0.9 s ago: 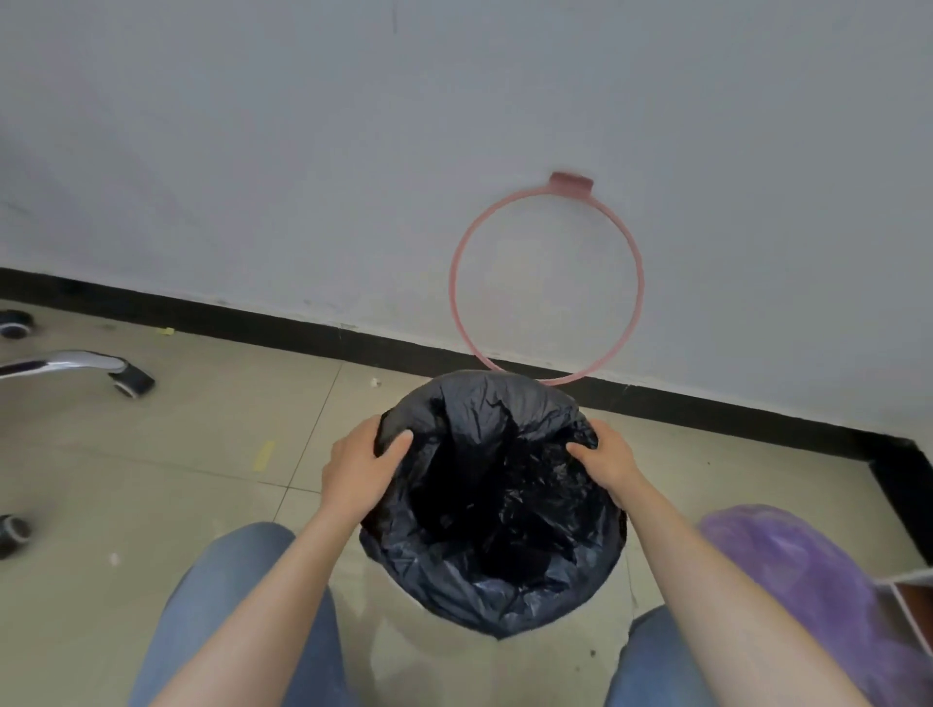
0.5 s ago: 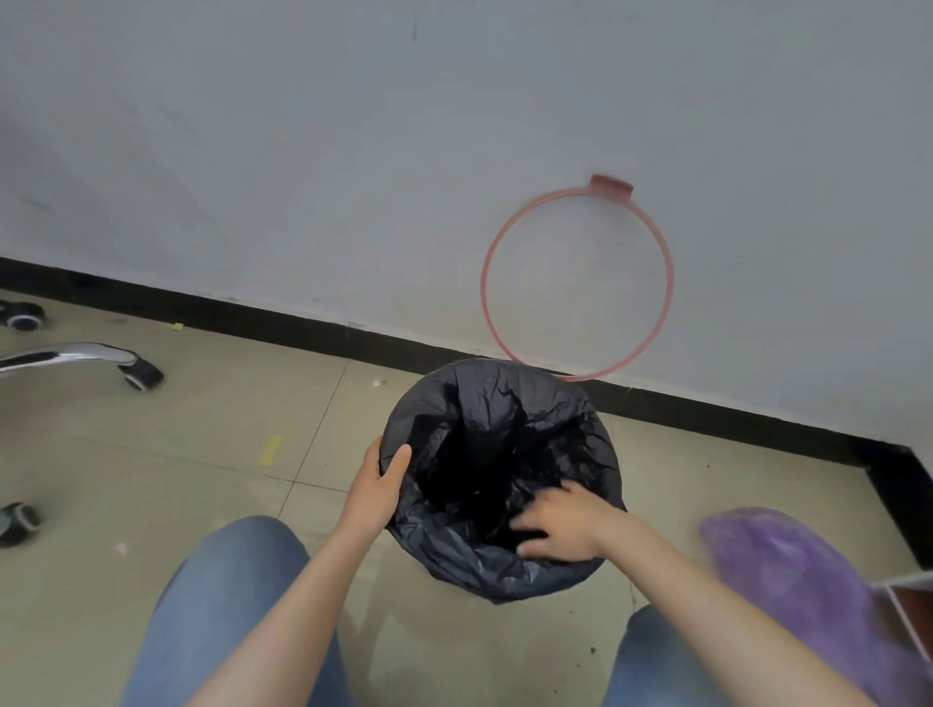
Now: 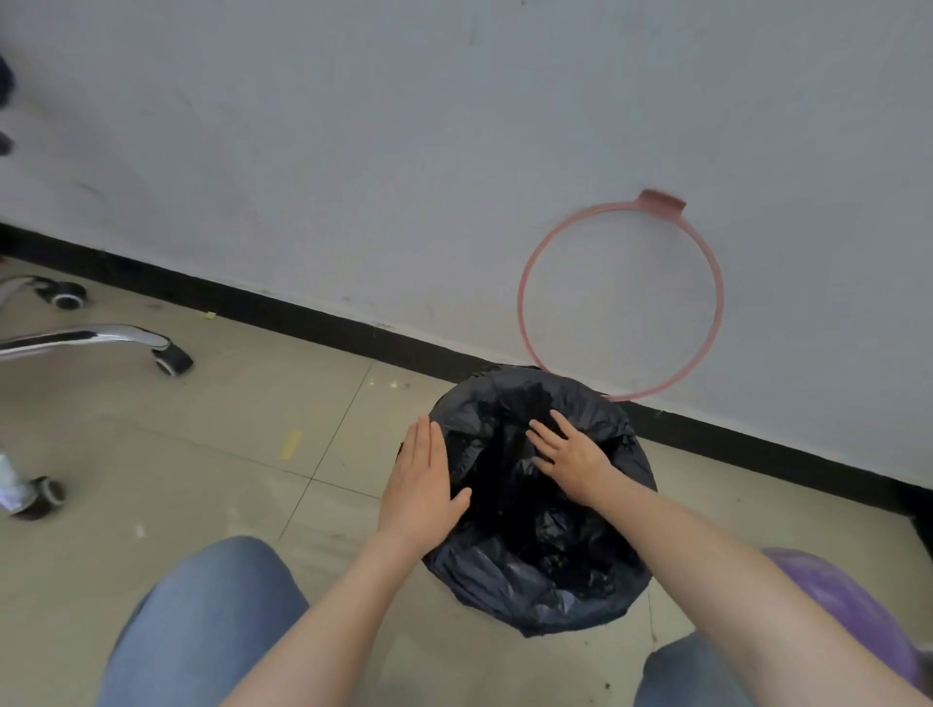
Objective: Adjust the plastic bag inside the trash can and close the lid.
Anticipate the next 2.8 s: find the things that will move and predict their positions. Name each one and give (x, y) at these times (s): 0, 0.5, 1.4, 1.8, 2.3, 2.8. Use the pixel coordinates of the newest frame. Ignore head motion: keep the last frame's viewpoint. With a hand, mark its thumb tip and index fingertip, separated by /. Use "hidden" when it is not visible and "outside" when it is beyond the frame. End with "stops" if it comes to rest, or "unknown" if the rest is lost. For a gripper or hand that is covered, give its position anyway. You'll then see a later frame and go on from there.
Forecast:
pink ring lid: (621, 300) (621, 300) (621, 300) (621, 300) (634, 292) (557, 473)
left hand: (470, 474)/(428, 412) (464, 477)/(426, 410) (456, 470)/(429, 413) (457, 468)/(429, 412) (466, 466)/(428, 413) (434, 447)/(424, 416)
right hand: (554, 480)/(528, 454) (460, 474)/(461, 421) (482, 529)/(480, 519) (675, 345)/(687, 335) (713, 298)/(720, 273) (535, 585)/(492, 531)

